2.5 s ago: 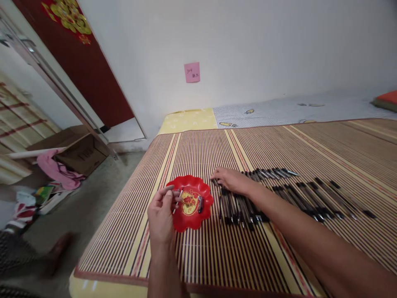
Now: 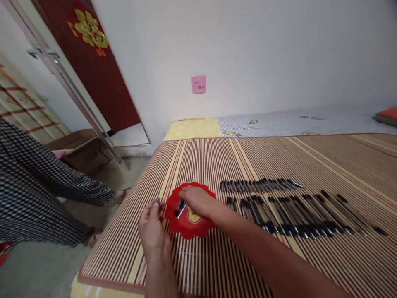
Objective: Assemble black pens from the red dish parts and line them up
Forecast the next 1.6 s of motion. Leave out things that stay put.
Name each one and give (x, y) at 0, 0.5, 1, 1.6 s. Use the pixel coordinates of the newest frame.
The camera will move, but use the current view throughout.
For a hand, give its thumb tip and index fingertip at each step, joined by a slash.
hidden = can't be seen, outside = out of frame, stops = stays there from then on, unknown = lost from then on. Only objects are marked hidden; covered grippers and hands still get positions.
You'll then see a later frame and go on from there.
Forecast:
clear and black pen cap: (181, 205) (181, 205) (181, 204) (213, 175)
clear and black pen cap: (183, 200) (220, 179) (218, 187) (218, 187)
right hand: (185, 201)/(183, 203) (221, 183)/(218, 179) (187, 199)/(183, 203) (216, 178)/(210, 174)

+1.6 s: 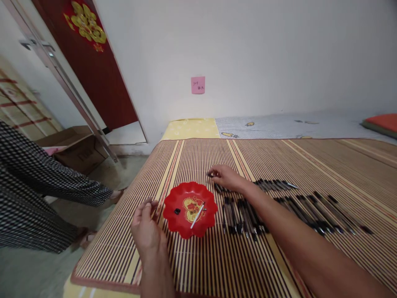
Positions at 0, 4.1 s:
clear and black pen cap: (212, 175) (216, 185)
left hand: (151, 203)/(149, 199) (190, 200)/(187, 195)
right hand: (214, 178)/(208, 174) (241, 252)/(239, 261)

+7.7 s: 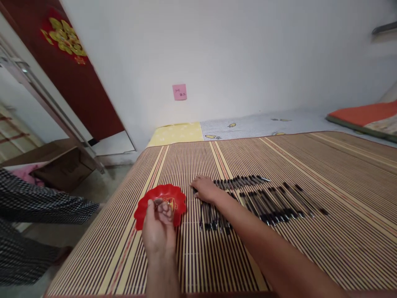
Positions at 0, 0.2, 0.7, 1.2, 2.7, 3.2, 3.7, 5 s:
clear pen with black grip: (202, 215) (202, 215) (202, 215) (202, 215) (202, 211) (200, 206) (184, 197) (183, 199)
clear and black pen cap: (158, 201) (156, 201) (237, 172) (239, 192) (227, 192) (226, 191) (196, 209) hidden
left hand: (152, 200)/(159, 202) (152, 199)/(158, 201) (193, 202)/(192, 202) (198, 221)/(200, 217) (202, 218)/(203, 218) (203, 212)/(200, 215) (187, 203)/(185, 201) (185, 203)/(182, 201)
right hand: (195, 197)/(190, 190) (195, 196)/(190, 192) (243, 164)/(234, 171) (239, 182)/(234, 188) (230, 192)/(223, 188) (229, 192)/(222, 190) (198, 209)/(197, 210) (195, 205)/(198, 205)

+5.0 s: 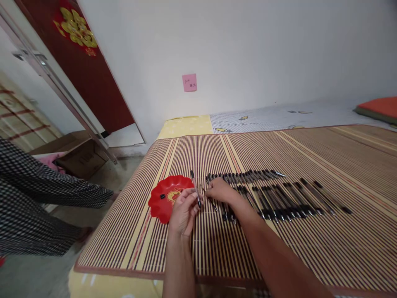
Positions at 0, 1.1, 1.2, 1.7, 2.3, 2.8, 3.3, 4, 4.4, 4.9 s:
clear pen with black grip: (196, 189) (212, 193) (212, 194) (225, 198) (231, 203) (230, 203) (230, 203) (230, 202) (230, 201) (208, 191)
thin black pen: (214, 201) (220, 195) (221, 195) (242, 178) (253, 171) (252, 173) (255, 172) (258, 172) (259, 172) (236, 184)
left hand: (199, 192)/(195, 191) (223, 196)/(218, 201) (224, 197)/(218, 200) (234, 207)/(236, 211) (240, 211)/(241, 218) (238, 211)/(241, 218) (237, 212)/(242, 218) (237, 212)/(242, 215) (237, 213)/(242, 217) (217, 195)/(219, 196)
right hand: (206, 195)/(210, 196) (223, 181)/(226, 188) (223, 182)/(226, 189) (245, 174)/(245, 174) (255, 168)/(256, 170) (254, 169)/(254, 170) (253, 170)/(254, 174) (253, 174)/(255, 177) (262, 168)/(261, 162) (234, 181)/(239, 188)

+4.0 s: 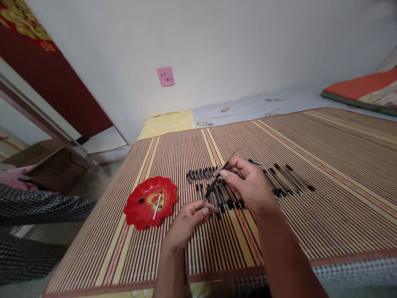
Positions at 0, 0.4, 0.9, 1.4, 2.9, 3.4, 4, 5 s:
clear pen with black grip: (205, 199) (205, 199) (183, 192) (168, 195) (162, 195) (163, 197) (163, 195) (190, 200)
thin black pen: (223, 168) (226, 167) (208, 181) hidden hidden hidden hidden hidden
left hand: (210, 209)/(216, 211) (210, 210)/(216, 213) (190, 195)/(194, 195) (176, 193)/(177, 187) (163, 191)/(161, 188) (165, 191)/(163, 197) (165, 192)/(165, 189) (189, 202)/(198, 200)
right hand: (218, 170)/(222, 173) (227, 163)/(228, 156) (206, 178)/(212, 185) (192, 198)/(191, 197) (183, 192)/(180, 202) (181, 201)/(180, 207) (179, 200)/(182, 209) (189, 186)/(192, 192)

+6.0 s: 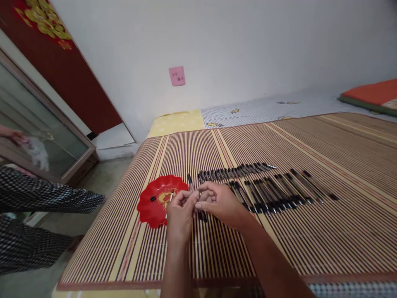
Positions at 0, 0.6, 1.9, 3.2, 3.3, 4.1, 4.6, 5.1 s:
clear pen with black grip: (194, 194) (203, 198) stops
left hand: (198, 191)/(196, 198) (194, 220)/(198, 224) (205, 220)/(207, 207) (209, 210)/(208, 205) (209, 210)/(208, 205) (206, 207)/(207, 205) (208, 199)/(206, 196) (209, 192)/(203, 189)
right hand: (196, 206)/(193, 195) (209, 205)/(205, 198) (216, 192)/(214, 192) (226, 229)/(222, 233) (225, 228)/(221, 232) (218, 225)/(213, 227) (274, 197)/(268, 197) (321, 180)/(321, 183)

